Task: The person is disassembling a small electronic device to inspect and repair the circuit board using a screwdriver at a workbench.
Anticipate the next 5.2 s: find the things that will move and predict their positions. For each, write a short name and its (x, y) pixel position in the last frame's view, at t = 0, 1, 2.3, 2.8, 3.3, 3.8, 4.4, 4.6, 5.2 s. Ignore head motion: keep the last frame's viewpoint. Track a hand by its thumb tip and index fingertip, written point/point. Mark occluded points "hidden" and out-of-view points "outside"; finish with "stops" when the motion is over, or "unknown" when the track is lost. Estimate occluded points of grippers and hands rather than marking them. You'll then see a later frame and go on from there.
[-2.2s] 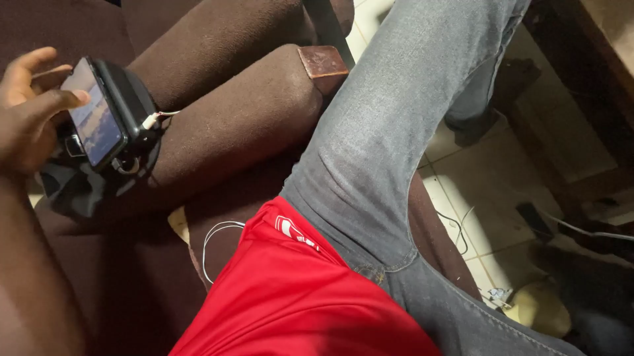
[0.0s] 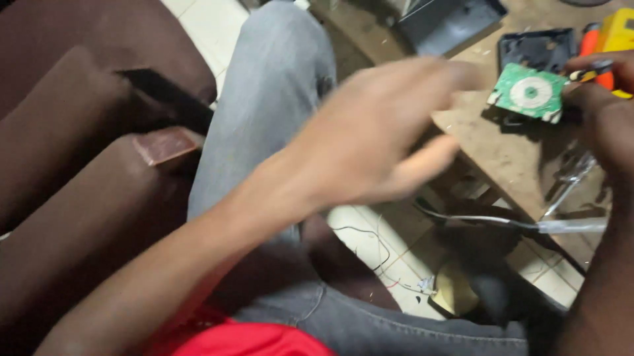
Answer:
green circuit board with red wires: (528, 93) (536, 69) (528, 69) (535, 63) (534, 64) (536, 62) (531, 72) (532, 72) (534, 64)
black plastic device casing with dial hub: (537, 65) (534, 59) (534, 54) (541, 47) (543, 44) (544, 41) (540, 39) (540, 39) (548, 38)
orange screwdriver with grey cap: (604, 77) (609, 53) (604, 56) (622, 50) (621, 49) (619, 48) (615, 59) stops
left hand: (445, 129)/(473, 71) (490, 96)/(561, 28) (494, 86)/(545, 28) (497, 87)/(552, 31) (499, 68)/(557, 25) (514, 50)/(543, 22) (508, 64)/(533, 33) (509, 64)/(533, 32) (509, 55)/(529, 31)
right hand: (569, 84)/(570, 60) (582, 63)/(572, 39) (572, 61)/(570, 43) (578, 64)/(583, 39) (580, 59)/(584, 36) (578, 56)/(580, 39) (574, 64)/(571, 53) (575, 63)/(573, 55) (574, 59)/(575, 45)

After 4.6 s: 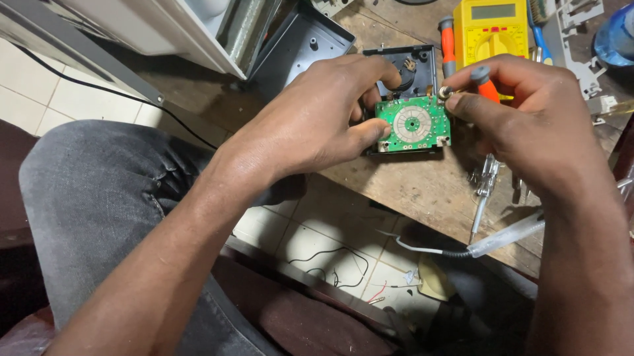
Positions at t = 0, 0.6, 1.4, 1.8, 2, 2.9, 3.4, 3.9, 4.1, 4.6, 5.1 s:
green circuit board with red wires: (412, 124) (411, 117) (433, 87) (425, 79) (424, 84) (444, 87) (435, 99) (430, 83) (424, 82) (426, 79) (420, 91)
orange screwdriver with grey cap: (488, 91) (485, 92) (501, 81) (503, 80) (501, 82) (526, 82) (519, 85) (510, 84) (509, 89) (525, 78) (501, 76)
left hand: (383, 129)/(395, 88) (380, 119)/(391, 87) (407, 91)/(392, 106) (390, 78)/(386, 101) (388, 79)/(382, 108) (345, 136)/(374, 72) (393, 136)/(394, 83) (391, 85)/(389, 89) (389, 72)/(397, 70) (389, 83)/(396, 70) (388, 88)/(403, 51)
right hand: (452, 100)/(447, 92) (448, 100)/(444, 83) (470, 86)/(461, 60) (457, 86)/(471, 85) (456, 83)/(467, 88) (480, 89)/(482, 92) (471, 106)/(477, 81) (467, 96)/(473, 80) (467, 84)/(463, 89) (466, 100)/(481, 68) (461, 67)/(462, 80)

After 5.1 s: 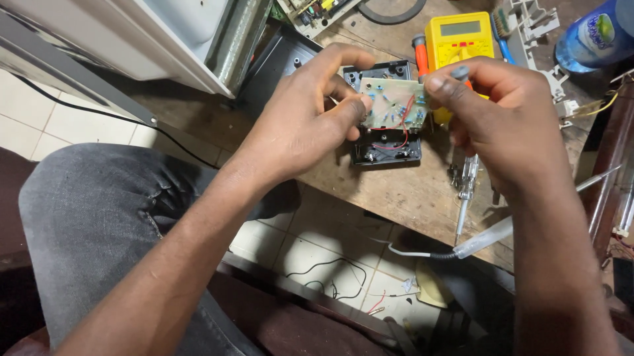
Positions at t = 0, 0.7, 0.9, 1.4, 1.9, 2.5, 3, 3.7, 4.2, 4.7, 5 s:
green circuit board with red wires: (393, 104) (394, 94) (397, 96) (392, 90) (388, 115) (395, 82) (396, 90) (400, 84) (399, 96) (386, 135) (385, 135)
orange screwdriver with grey cap: (465, 87) (468, 89) (474, 87) (477, 85) (434, 112) (436, 90) (452, 91) (468, 91) (465, 97) (455, 127) (451, 125)
left hand: (362, 102)/(375, 69) (362, 89)/(368, 76) (363, 89)/(367, 87) (363, 93)/(376, 79) (375, 96)/(388, 59) (392, 127)/(401, 68) (386, 83)/(404, 85) (351, 109)/(352, 103) (362, 74)/(370, 94) (366, 146)/(355, 116) (359, 142)/(357, 115)
right hand: (429, 81)/(431, 92) (425, 95)/(434, 80) (431, 96)/(439, 80) (430, 93)/(441, 67) (396, 131)/(397, 99) (410, 79)/(406, 96) (413, 94)/(421, 69) (427, 90)/(436, 74) (425, 107)/(427, 86) (426, 141)/(415, 134) (415, 137)/(417, 138)

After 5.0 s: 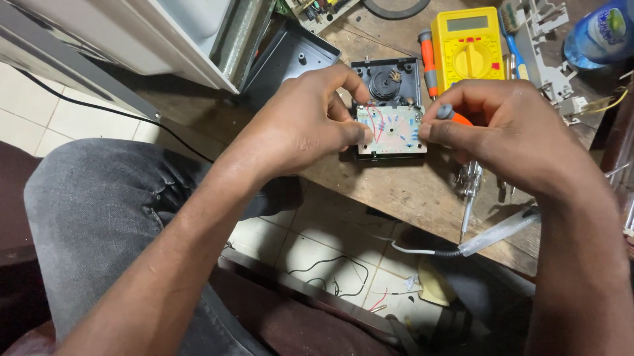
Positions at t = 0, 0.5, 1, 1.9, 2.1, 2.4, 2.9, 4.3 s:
green circuit board with red wires: (391, 131) (390, 129) (396, 127) (397, 135) (396, 136) (394, 139) (400, 141) (419, 116)
left hand: (366, 137)/(364, 110) (365, 130)/(365, 108) (373, 118)/(366, 111) (369, 118)/(369, 113) (368, 116)/(369, 113) (366, 119)/(369, 112) (370, 125)/(353, 81) (369, 106)/(348, 71)
right hand: (422, 133)/(424, 133) (420, 135)/(420, 99) (425, 122)/(414, 109) (428, 130)/(421, 116) (427, 131)/(422, 118) (422, 139)/(419, 119) (419, 162)/(419, 117) (414, 150)/(420, 86)

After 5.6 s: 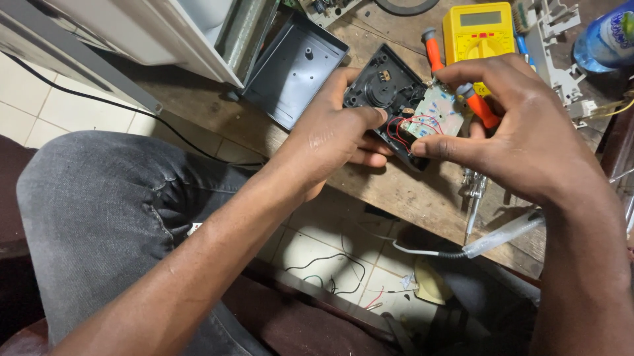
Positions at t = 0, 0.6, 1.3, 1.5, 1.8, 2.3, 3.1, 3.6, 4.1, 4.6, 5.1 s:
green circuit board with red wires: (434, 115) (436, 113) (451, 118) (446, 120) (431, 126) (422, 127) (414, 111) (409, 129) (432, 96) (448, 91) (442, 96)
black plastic device casing with dial hub: (392, 105) (396, 106) (396, 109) (392, 103) (370, 114) (366, 125) (383, 106) (386, 103) (389, 104) (394, 107) (398, 128)
orange screwdriver with grey cap: (479, 107) (477, 110) (492, 106) (490, 109) (469, 119) (462, 125) (484, 110) (463, 128) (503, 106) (520, 93) (506, 91)
left hand: (382, 115)/(380, 83) (381, 102)/(376, 83) (381, 104)/(373, 86) (375, 81)/(369, 64) (377, 62)/(374, 77) (387, 70)/(369, 92) (358, 73)/(355, 84) (361, 73)/(355, 88) (366, 71)/(361, 86) (377, 75)/(380, 82) (393, 84)/(404, 96)
right hand: (422, 150)/(438, 82) (427, 152)/(439, 79) (444, 161)/(442, 79) (438, 163)/(439, 82) (438, 172)/(415, 87) (428, 173)/(401, 82) (449, 125)/(443, 112) (418, 168)/(418, 122) (458, 95)/(457, 83) (467, 74)/(477, 61) (457, 81)/(461, 63)

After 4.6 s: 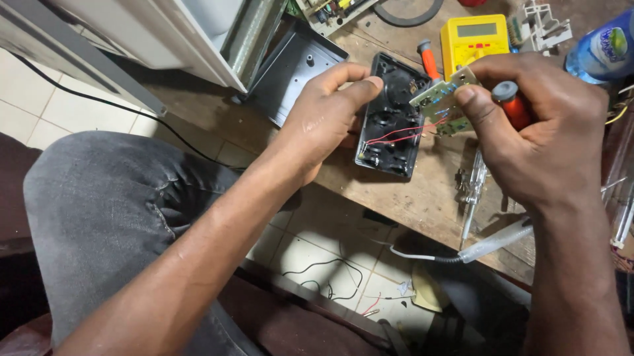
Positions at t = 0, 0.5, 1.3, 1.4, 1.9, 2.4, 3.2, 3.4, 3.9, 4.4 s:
green circuit board with red wires: (446, 103) (440, 107) (433, 116) (430, 116) (432, 123) (426, 114) (424, 111) (422, 112) (411, 112) (420, 104)
black plastic device casing with dial hub: (393, 117) (397, 137) (399, 140) (398, 142) (399, 144) (398, 139) (398, 138) (397, 139) (390, 141) (396, 140)
orange screwdriver with grey cap: (514, 107) (501, 104) (481, 100) (479, 101) (483, 99) (479, 111) (470, 127) (471, 129) (468, 126) (489, 110)
left hand: (378, 86)/(380, 92) (393, 95)/(403, 107) (399, 102)/(409, 110) (400, 103)/(410, 112) (405, 107)/(415, 112) (402, 102)/(412, 105) (392, 99)/(401, 103) (392, 99)/(401, 103) (417, 110)/(395, 116) (404, 103)/(397, 113)
right hand: (464, 87)/(473, 75) (454, 93)/(458, 76) (448, 98)/(447, 99) (442, 100)/(442, 96) (451, 106)/(446, 97) (447, 116)/(441, 90) (436, 158)/(427, 81) (435, 161)/(425, 83) (421, 161)/(417, 81) (470, 133)/(443, 79)

